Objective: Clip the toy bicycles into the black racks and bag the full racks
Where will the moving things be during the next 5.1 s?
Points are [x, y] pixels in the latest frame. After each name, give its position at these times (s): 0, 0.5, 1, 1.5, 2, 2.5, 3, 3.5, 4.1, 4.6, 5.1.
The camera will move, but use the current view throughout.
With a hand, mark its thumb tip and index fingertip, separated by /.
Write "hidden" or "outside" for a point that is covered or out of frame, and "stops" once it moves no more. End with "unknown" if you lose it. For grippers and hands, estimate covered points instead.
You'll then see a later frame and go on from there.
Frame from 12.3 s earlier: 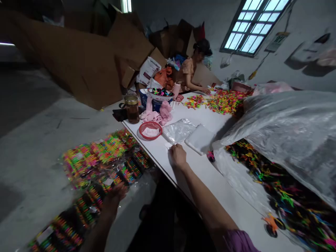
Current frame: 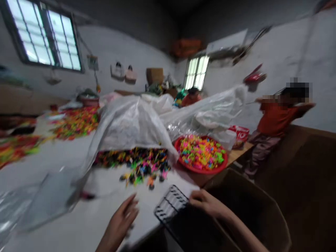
black plastic rack: [176, 212] [110, 240] [119, 225] [118, 225] [121, 232] [119, 227] [123, 223] [123, 227] [124, 230] [123, 225] [124, 220]
pink toy bicycle: hidden hidden [134, 171] [131, 172] [99, 216] [94, 208] [77, 240] [76, 237] [79, 230] stops
blue toy bicycle: hidden hidden hidden hidden [126, 181] [126, 181] [126, 181] [126, 181] [123, 183] [101, 242] outside
right hand: [190, 200]/[192, 208] [162, 176]/[164, 167] [146, 173]/[143, 170] [138, 172]/[138, 171] [112, 227]/[114, 223] [93, 221]/[99, 219] [87, 246]/[82, 246] [86, 247]/[80, 245] [126, 185]/[128, 184] outside outside

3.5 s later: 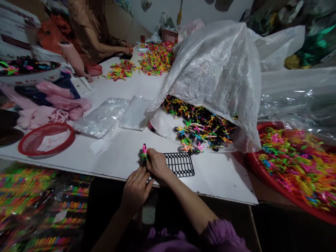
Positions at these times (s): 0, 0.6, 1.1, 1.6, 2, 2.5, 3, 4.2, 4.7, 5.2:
pink toy bicycle: [144, 154] [147, 155] [147, 155] [147, 155] [147, 155] [151, 151] [152, 146] hidden [145, 151] [145, 151]
blue toy bicycle: [181, 133] [180, 135] [156, 170] [147, 172] [149, 176] [152, 174] [155, 175] stops
green toy bicycle: hidden hidden [181, 137] [181, 137] [181, 137] [181, 137] [181, 134] [160, 152] hidden hidden
left hand: [152, 178]/[151, 173] [150, 180]/[149, 170] [149, 180]/[148, 169] [141, 178]/[148, 168] [146, 161]/[145, 151] [151, 155]/[149, 148] [151, 154]/[153, 153] [171, 156]/[165, 155] unknown
right hand: [148, 159]/[145, 156] [182, 139]/[184, 139] [151, 173]/[153, 173] [150, 177]/[148, 173] [149, 177]/[148, 174] [148, 176]/[147, 173] [181, 134]/[177, 133] [168, 159]/[168, 157] unknown

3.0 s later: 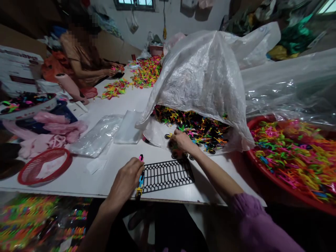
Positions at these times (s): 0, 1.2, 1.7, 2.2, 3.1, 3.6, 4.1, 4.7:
pink toy bicycle: [141, 160] hidden [136, 165] stops
green toy bicycle: [175, 142] [150, 166] hidden hidden [149, 164] [149, 167] [140, 164] [140, 164]
yellow toy bicycle: [170, 136] [170, 136] [170, 136] [170, 136] [170, 136] [170, 136] [171, 136] [143, 164]
left hand: [143, 167]/[146, 165] [162, 167]/[155, 166] unknown
right hand: [175, 141]/[171, 141] [162, 170]/[161, 168] unknown

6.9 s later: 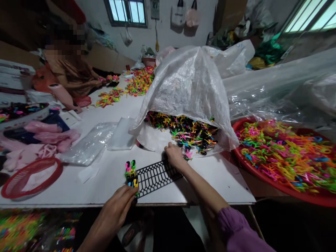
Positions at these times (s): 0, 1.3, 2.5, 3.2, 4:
orange toy bicycle: [169, 150] [144, 153] [144, 153] [144, 153] [136, 154]
left hand: [134, 196]/[141, 189] [138, 194]/[141, 195] [144, 142]/[153, 127] [106, 151]/[109, 153] [129, 160]/[134, 164]
right hand: [168, 151]/[165, 150] [162, 130]/[160, 129] [149, 139]/[151, 139] [135, 138]/[134, 139] [132, 153]/[139, 158]

